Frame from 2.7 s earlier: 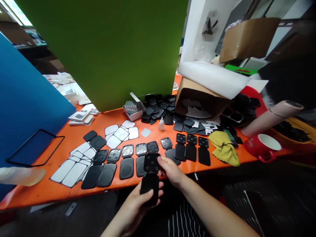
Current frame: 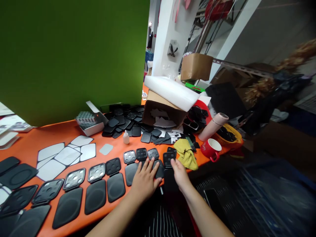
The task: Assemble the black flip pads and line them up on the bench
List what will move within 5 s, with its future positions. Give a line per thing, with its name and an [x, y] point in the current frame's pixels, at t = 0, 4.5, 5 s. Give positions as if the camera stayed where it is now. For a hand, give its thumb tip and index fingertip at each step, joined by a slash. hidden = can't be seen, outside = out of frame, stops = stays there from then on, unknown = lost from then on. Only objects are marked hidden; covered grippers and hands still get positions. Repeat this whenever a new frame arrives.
black flip pad: [170, 171] hidden [165, 161]
black flip pad: [142, 158] [142, 168] [142, 168]
right hand: [172, 159]/[167, 159] [100, 124]/[101, 120] [103, 127]/[105, 126]

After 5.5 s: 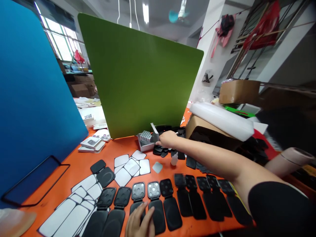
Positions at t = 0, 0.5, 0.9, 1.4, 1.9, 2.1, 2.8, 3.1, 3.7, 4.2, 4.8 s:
black flip pad: [196, 197] [196, 197] [195, 191] [195, 214] [180, 222] [181, 227] outside outside [179, 236] [175, 229] outside
small silver metal stick: hidden outside [199, 205] [210, 224] [196, 219] [188, 220] [188, 236] outside [185, 233] [183, 225] hidden
right hand: [157, 143]/[162, 142] outside [196, 211]/[199, 191] [206, 229]/[203, 228] [199, 219]/[193, 226] [193, 224]/[191, 230] outside outside outside [187, 231]/outside outside

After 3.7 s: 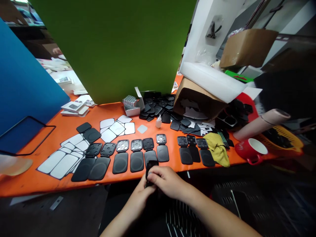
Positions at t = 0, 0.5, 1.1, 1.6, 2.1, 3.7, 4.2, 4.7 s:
black flip pad: [86, 163] [86, 163] [86, 163] [86, 163] [86, 163] [86, 163] [80, 165] [133, 174]
black flip pad: [151, 173] [147, 169] [131, 180] [136, 190] [120, 185] [72, 154] [64, 165] [64, 165]
small silver metal stick: [152, 170] [150, 166] hidden hidden [141, 187] hidden [150, 173] [138, 166]
left hand: [154, 181]/[153, 167] [147, 181]/[148, 164] [135, 179]/[136, 166] [127, 201]/[137, 181] [121, 184]/[125, 179] [76, 152]/[77, 147] [87, 163]/[86, 157] [134, 188]/[135, 167]
right hand: [151, 175]/[150, 181] [152, 169]/[151, 174] [135, 176]/[135, 185] [136, 182]/[139, 192] [136, 176]/[132, 189] unknown

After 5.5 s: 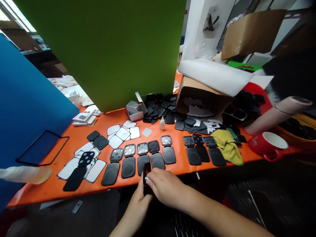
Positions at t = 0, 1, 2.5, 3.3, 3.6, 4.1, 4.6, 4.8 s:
black flip pad: [147, 178] [151, 180] [145, 184] [141, 187] [143, 197] [119, 194] [99, 165] [95, 170]
small silver metal stick: [147, 178] hidden [153, 177] [156, 193] [154, 198] [147, 199] [157, 195] [154, 194]
left hand: [150, 195]/[146, 171] [155, 189]/[154, 174] [148, 187]/[149, 178] [145, 182]/[146, 182] [145, 195]/[148, 187] [108, 187]/[107, 177] [103, 157]/[102, 151] [117, 164]/[109, 157]
right hand: [149, 180]/[150, 183] [151, 182]/[152, 189] [154, 177]/[153, 186] [153, 182]/[149, 192] [151, 189]/[150, 195] [142, 179]/[140, 190] [152, 179]/[150, 191] [149, 180]/[147, 193]

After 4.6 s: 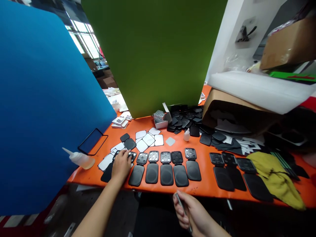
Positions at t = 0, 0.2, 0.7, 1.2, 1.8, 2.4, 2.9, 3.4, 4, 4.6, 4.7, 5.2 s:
black flip pad: [138, 170] [138, 170] [155, 176] [169, 189] [170, 187] [174, 190] [173, 192] [172, 195] [172, 198] [161, 190] [163, 191] [166, 203]
small silver metal stick: [183, 210] [179, 207] [165, 181] [174, 183] [173, 189] [179, 195] [178, 187] hidden hidden [184, 195] [177, 191] [185, 211]
left hand: [133, 157]/[132, 152] [143, 166]/[137, 158] [158, 185]/[159, 175] [170, 201]/[169, 178] [174, 203]/[171, 180] [177, 201]/[175, 184] [174, 200]/[175, 182] [175, 203]/[176, 186] [171, 205]/[177, 189] [167, 186]/[164, 179] [169, 189]/[165, 181] [166, 218]/[173, 206]
right hand: [177, 191]/[175, 203] [175, 191]/[171, 204] [168, 184]/[165, 186] [172, 189]/[174, 187] [175, 191]/[173, 193] [174, 195]/[175, 199] [180, 190]/[178, 194] [176, 191]/[177, 199] [178, 191]/[180, 203] [181, 183]/[176, 195] [179, 188]/[176, 198] [176, 193]/[176, 204]

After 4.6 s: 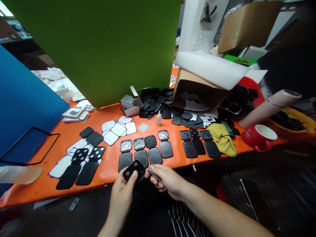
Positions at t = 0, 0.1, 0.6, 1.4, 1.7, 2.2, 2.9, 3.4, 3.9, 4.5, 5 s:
black flip pad: [135, 176] [137, 177] [139, 187] [111, 159] [108, 161] stops
black flip pad: [125, 156] [125, 156] [125, 156] [125, 156] [125, 156] [136, 162] [146, 169] [145, 162] [149, 165] [150, 168] [142, 171]
small silver metal stick: [155, 175] [149, 173] [155, 189] [156, 179] [144, 174] [144, 158] hidden hidden [151, 168] [153, 164] [155, 160]
left hand: [138, 172]/[136, 166] [140, 174]/[137, 168] [138, 202]/[142, 190] [115, 149]/[114, 141] [131, 155]/[119, 145] [141, 168]/[141, 158] [147, 178]/[145, 158] [152, 171]/[145, 155] [154, 173]/[150, 157] [152, 179]/[148, 160] [148, 168]/[147, 163]
right hand: [151, 166]/[147, 177] [149, 170]/[147, 180] [145, 176]/[146, 186] [153, 166]/[150, 178] [147, 171]/[146, 181] [146, 159]/[145, 162] [146, 169]/[150, 166] [150, 164]/[149, 166] [149, 171]/[152, 174] [154, 162]/[154, 167] [154, 156]/[152, 166]

